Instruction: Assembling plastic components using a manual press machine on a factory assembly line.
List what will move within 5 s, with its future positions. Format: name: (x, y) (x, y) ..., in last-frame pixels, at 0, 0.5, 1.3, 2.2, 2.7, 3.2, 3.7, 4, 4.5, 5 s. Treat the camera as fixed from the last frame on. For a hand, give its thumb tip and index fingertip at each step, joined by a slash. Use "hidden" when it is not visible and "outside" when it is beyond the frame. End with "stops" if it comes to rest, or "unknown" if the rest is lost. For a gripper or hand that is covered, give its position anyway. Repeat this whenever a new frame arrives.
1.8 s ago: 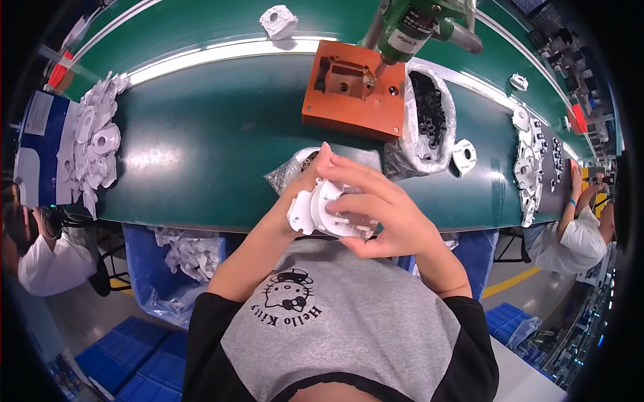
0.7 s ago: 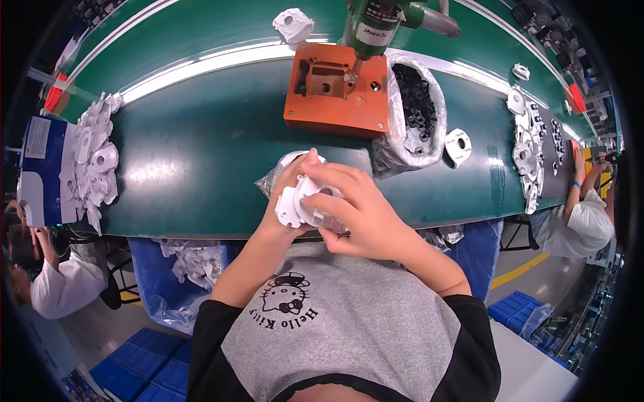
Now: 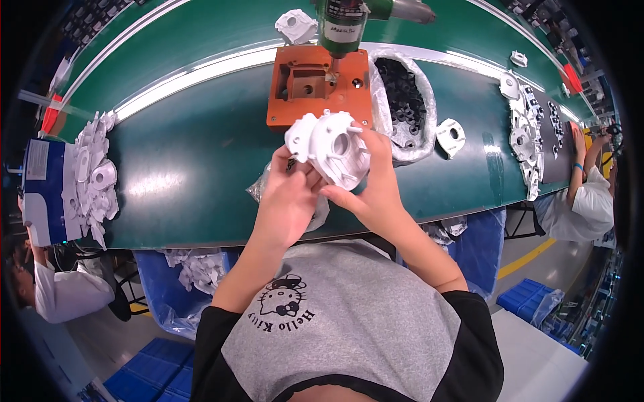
white plastic housing assembly: (328, 147) (308, 111) (317, 81) (316, 80) (316, 79) (322, 80) stops
small black plastic cap: hidden hidden (415, 141) (329, 78) (323, 77) (309, 81) stops
left hand: (283, 169)/(300, 140) (299, 143)/(285, 128) (308, 95)/(303, 86) (314, 93)/(310, 80) stops
right hand: (320, 193)/(355, 122) (391, 148)/(399, 127) (412, 142)/(416, 141) (343, 76)/(344, 72) (340, 91)/(336, 80) (332, 139)/(327, 124) (303, 182)/(299, 176) (307, 188)/(304, 183) (305, 191)/(303, 184) (312, 215)/(308, 206)

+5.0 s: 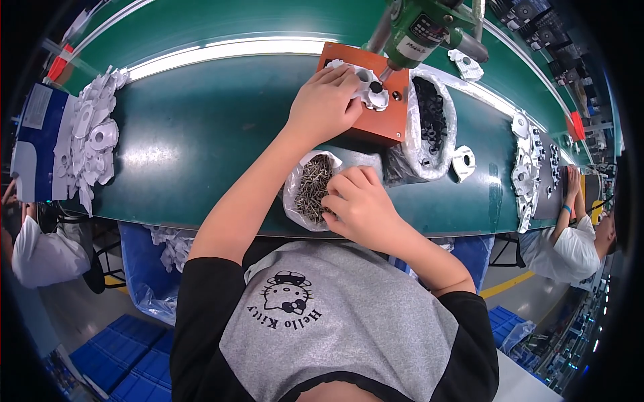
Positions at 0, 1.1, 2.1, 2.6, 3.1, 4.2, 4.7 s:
white plastic housing assembly: (364, 85) (365, 85) (365, 87) (376, 87) (356, 90) (349, 84) (364, 85)
metal press lever with red knob: (478, 18) (478, 18) (478, 18) (489, 16) (497, 63) (477, 21) (482, 13)
small metal pin: (324, 208) (392, 93) (379, 84) hidden hidden hidden hidden
left hand: (355, 96)/(353, 82) (357, 97)/(356, 82) (355, 96)/(352, 82) (351, 94)/(350, 80) (358, 97)/(357, 85) (355, 92)/(348, 63) (355, 80)/(347, 61)
right hand: (330, 215)/(329, 206) (400, 96)/(400, 92) (382, 83)/(384, 75) outside (381, 214)/(403, 182) unknown

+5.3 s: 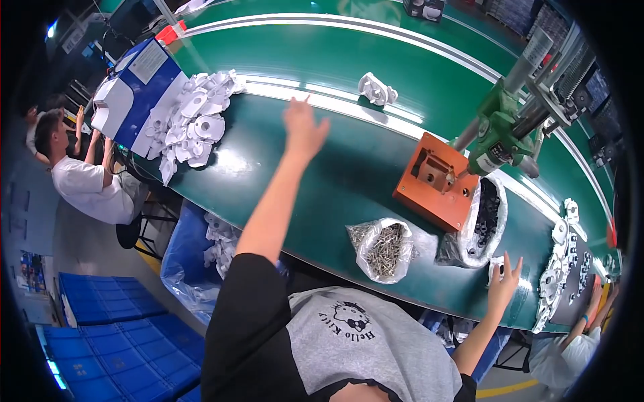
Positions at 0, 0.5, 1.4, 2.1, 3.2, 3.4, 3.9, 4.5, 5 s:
white plastic ring with posts: (496, 269) (495, 264) (426, 246) (448, 239) (447, 185) stops
white plastic housing with tube: (208, 128) (195, 108) (424, 236) (452, 223) (462, 175) (459, 175) (455, 177) (447, 174) (444, 174)
small black plastic cap: hidden hidden hidden hidden hidden (474, 238) (465, 192) (451, 183) (451, 182)
left hand: (320, 118)/(303, 94) (201, 128)/(189, 123) (400, 204)/(409, 218) (417, 222)/(420, 212) (428, 185)/(430, 179) (422, 181)/(426, 178) (434, 202)/(434, 183) stops
right hand: (496, 266)/(504, 252) (488, 268)/(506, 256) (404, 268)/(432, 231) (414, 254)/(460, 214) (479, 243)/(478, 234) (475, 242)/(474, 233) (468, 202)/(471, 194) (451, 195)/(451, 184) (391, 263)/(390, 255)

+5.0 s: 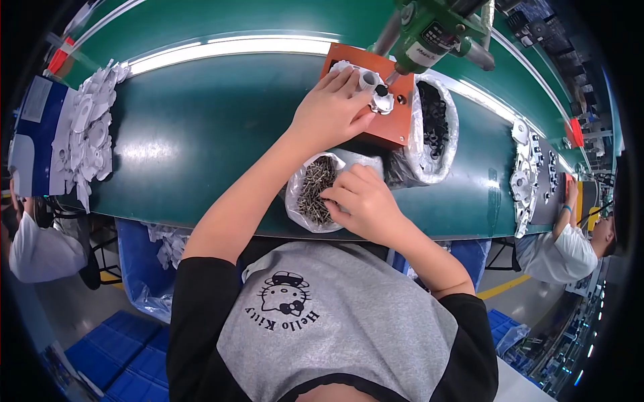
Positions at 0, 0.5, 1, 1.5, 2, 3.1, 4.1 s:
small metal pin: hidden hidden hidden hidden (334, 205) (385, 85) hidden
right hand: (333, 203)/(327, 194) (333, 214)/(328, 210) (332, 218)/(327, 210) (329, 214)/(331, 211) (339, 208)/(339, 203) (387, 89)/(391, 85) unknown

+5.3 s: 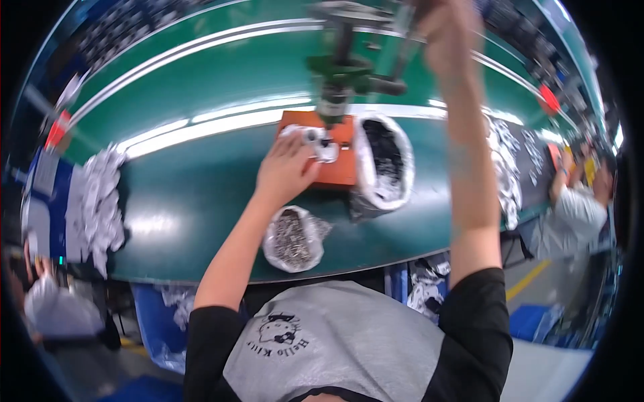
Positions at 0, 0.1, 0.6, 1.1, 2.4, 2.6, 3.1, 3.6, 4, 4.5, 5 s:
white plastic ring with posts: (317, 144) (317, 144) (321, 145) (308, 137) (207, 94) stops
white plastic housing with tube: (311, 136) (312, 137) (317, 138) (308, 127) (212, 97) stops
metal press lever with red knob: (406, 45) (392, 49) (381, 72) stops
white plastic ring with posts: hidden hidden hidden hidden (475, 195) (471, 205) (452, 196) (315, 209) (314, 213) (307, 210) (305, 214)
white plastic housing with tube: hidden hidden hidden hidden (104, 230) (99, 223) (146, 186) (195, 187) (214, 184) (289, 209) (291, 213)
white plastic housing with tube: hidden hidden hidden hidden hidden hidden (173, 202) (238, 191) (243, 173) stops
left hand: (313, 163)/(309, 150) (311, 163)/(307, 149) (299, 157)/(294, 131) (305, 139)/(296, 133) (97, 236)/(91, 230) (91, 220)/(91, 220) (128, 193)/(130, 186) (183, 187)/(182, 176) (201, 179)/(199, 172) (278, 216)/(274, 200) (280, 217)/(277, 204)
right hand: outside (402, 17)/(396, 9) (484, 198)/(499, 192) (499, 208)/(515, 208) (468, 206)/(482, 190) (464, 213)/(477, 196) (435, 197)/(462, 183) (300, 241)/(314, 179) (301, 244)/(312, 184) (291, 243)/(307, 185) (295, 249)/(308, 188)

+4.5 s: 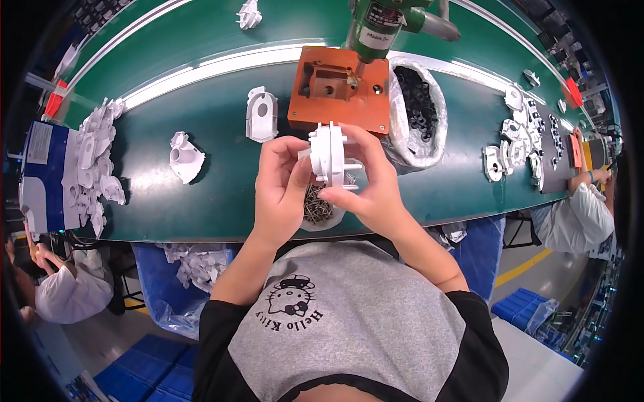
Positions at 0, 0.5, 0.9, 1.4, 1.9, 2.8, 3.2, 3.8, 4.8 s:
small black plastic cap: hidden hidden hidden hidden (427, 137) (357, 80) stops
white plastic ring with posts: (339, 156) (337, 161) (348, 151) (317, 124) (342, 84) (347, 88) stops
white plastic housing with tube: (319, 154) (320, 159) (331, 146) (303, 116) (333, 72) (340, 76) stops
left hand: (305, 161)/(299, 142) (306, 163)/(303, 147) (317, 180)/(301, 140) (300, 146)/(293, 130) (323, 96)/(328, 87) (339, 103)/(337, 93) (340, 103)/(339, 91) stops
right hand: (317, 195)/(340, 127) (321, 202)/(341, 130) (321, 195)/(349, 110) (409, 136)/(415, 118) (425, 139)/(429, 136) (363, 86)/(364, 82) (360, 96)/(357, 86) (330, 178)/(324, 169) (325, 202)/(314, 196)

